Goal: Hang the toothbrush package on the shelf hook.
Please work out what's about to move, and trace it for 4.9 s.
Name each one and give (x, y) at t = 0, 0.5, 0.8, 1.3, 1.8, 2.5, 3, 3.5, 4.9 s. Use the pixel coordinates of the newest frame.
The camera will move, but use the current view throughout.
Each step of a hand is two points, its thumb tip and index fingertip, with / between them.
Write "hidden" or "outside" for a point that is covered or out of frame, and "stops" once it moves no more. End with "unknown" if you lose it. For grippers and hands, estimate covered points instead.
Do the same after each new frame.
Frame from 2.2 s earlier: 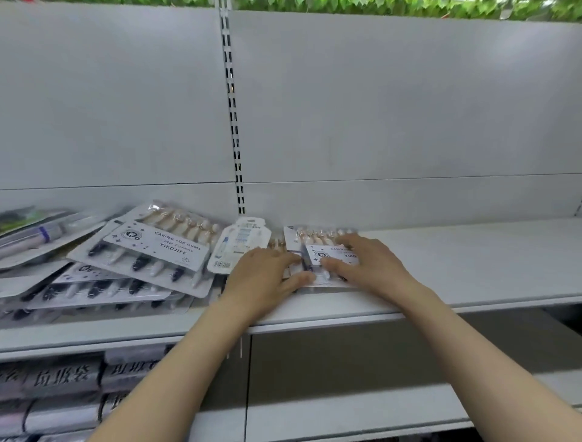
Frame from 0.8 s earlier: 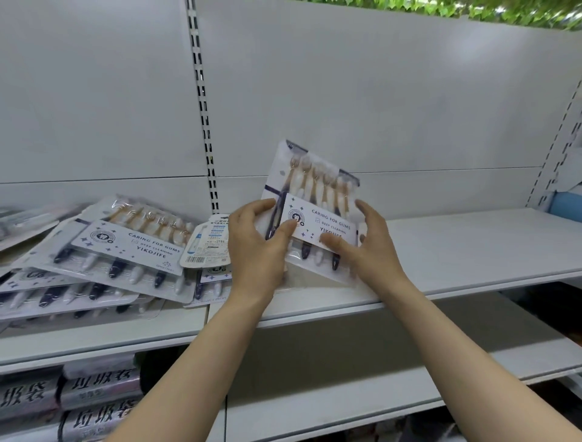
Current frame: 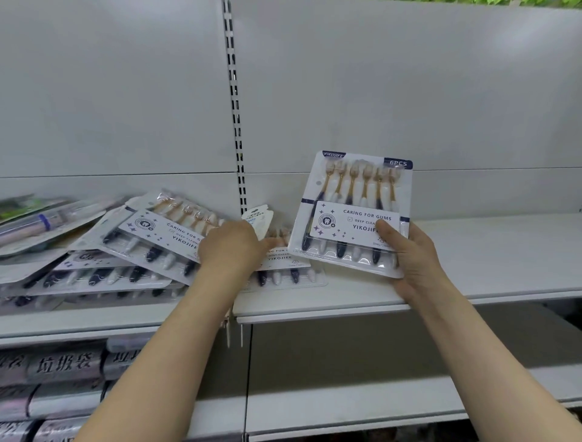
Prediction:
white six-pack of toothbrushes: (355, 214) (328, 209) (277, 211) outside outside outside outside outside outside
yellow bear pack with blue toothbrush: (255, 223) (247, 207) (72, 244) hidden hidden hidden hidden hidden hidden
left hand: (276, 235)/(240, 240) (217, 215)/(233, 231) (120, 263)/(123, 244) outside unknown
right hand: (377, 225)/(375, 219) (365, 230)/(358, 219) (295, 235)/(290, 223) outside outside unknown

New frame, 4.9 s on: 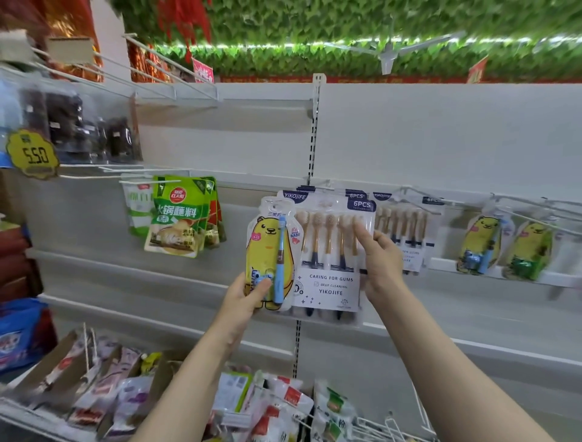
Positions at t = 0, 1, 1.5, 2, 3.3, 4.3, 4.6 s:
white six-pack of toothbrushes: (327, 255) (325, 225) (310, 236) (310, 236) (310, 236) hidden hidden
yellow bear pack with blue toothbrush: (274, 254) (333, 288) outside outside (541, 239) outside hidden
left hand: (270, 281)/(271, 273) (328, 315)/(327, 306) (503, 345)/(489, 338) outside/(577, 323) (486, 267)/(482, 267) outside unknown
right hand: (354, 221)/(353, 234) (369, 243)/(362, 253) (539, 275)/(532, 276) outside (514, 235)/(514, 226) outside unknown

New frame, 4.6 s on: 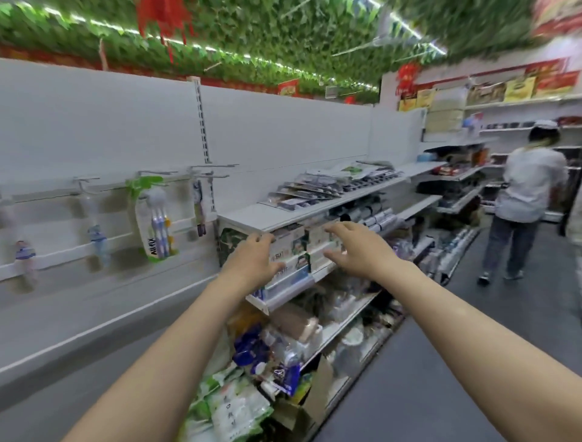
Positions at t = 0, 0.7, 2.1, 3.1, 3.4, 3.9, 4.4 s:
white six-pack of toothbrushes: hidden hidden (387, 164) (388, 161) (388, 161) (385, 165) (399, 145)
white six-pack of toothbrushes: hidden hidden (395, 164) (388, 173) (389, 172) (389, 169) (400, 151)
left hand: (286, 263)/(273, 237) (370, 200)/(366, 189) (391, 160)/(381, 160) (387, 157)/(379, 150) (387, 158)/(380, 151) (384, 160)/(375, 154) (399, 151)/(393, 143)
right hand: (323, 249)/(324, 225) (392, 200)/(393, 189) (396, 165)/(393, 162) (393, 168)/(391, 169) (392, 167)/(389, 166) (392, 161)/(391, 159) (404, 154)/(403, 152)

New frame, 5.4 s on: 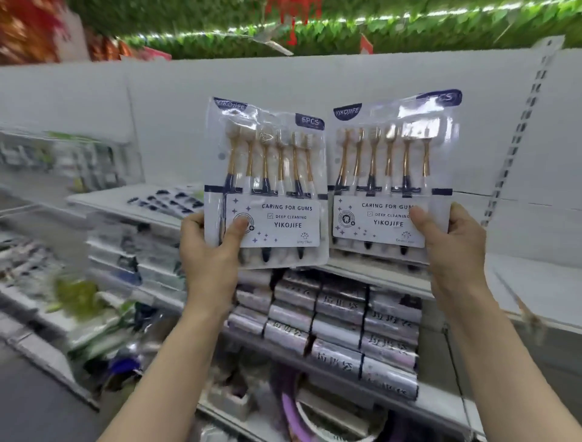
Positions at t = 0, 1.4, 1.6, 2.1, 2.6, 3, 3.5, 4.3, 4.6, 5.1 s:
white six-pack of toothbrushes: (267, 184) outside outside outside outside outside outside outside outside outside
white six-pack of toothbrushes: (393, 182) outside outside outside outside outside outside outside stops
left hand: (245, 216)/(221, 213) outside outside outside outside outside outside outside outside outside
right hand: (413, 208)/(418, 202) outside outside outside outside outside outside outside outside outside

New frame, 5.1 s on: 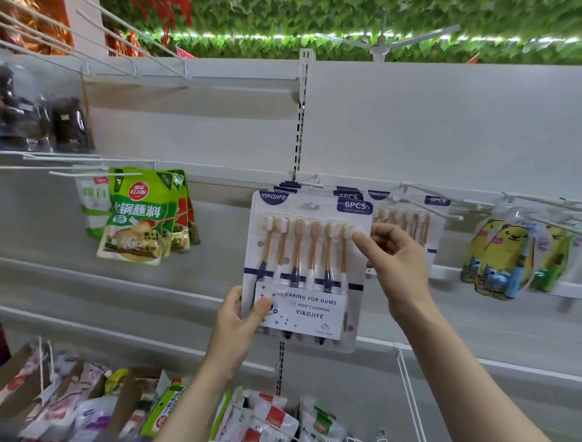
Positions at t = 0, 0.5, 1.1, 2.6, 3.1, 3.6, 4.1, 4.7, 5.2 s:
white six-pack of toothbrushes: (306, 267) (308, 243) (303, 240) hidden hidden hidden hidden hidden hidden
left hand: (269, 300)/(265, 292) (279, 274)/(276, 269) (278, 275)/(271, 272) unknown
right hand: (354, 235)/(362, 231) (347, 218)/(355, 217) (346, 227)/(357, 225) unknown

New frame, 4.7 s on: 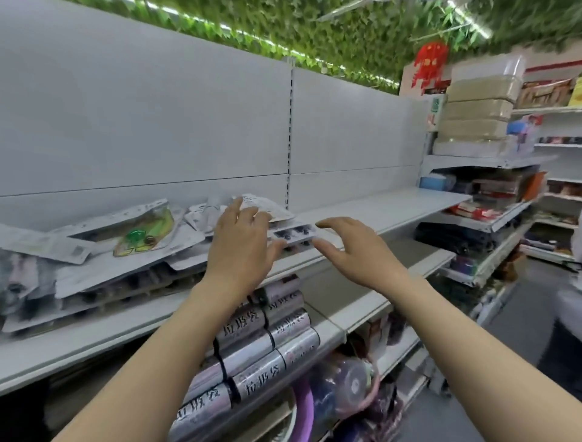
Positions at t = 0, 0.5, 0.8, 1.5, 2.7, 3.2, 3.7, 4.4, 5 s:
yellow bear pack with blue toothbrush: (264, 208) (264, 208) (265, 204) (284, 197) (291, 179) (174, 242) hidden hidden hidden
toothbrush in clear tube: (211, 214) (211, 214) (211, 214) (210, 204) (224, 175) (31, 253) hidden hidden hidden
left hand: (283, 238)/(265, 214) (255, 214)/(219, 210) (256, 217)/(227, 209) (261, 216)/(234, 210) (256, 198)/(253, 211) (117, 300)/(116, 308) unknown
right hand: (314, 239)/(318, 222) (264, 220)/(264, 203) (269, 216)/(266, 203) (290, 196)/(296, 192) (307, 200)/(300, 193) (203, 269)/(202, 258) unknown

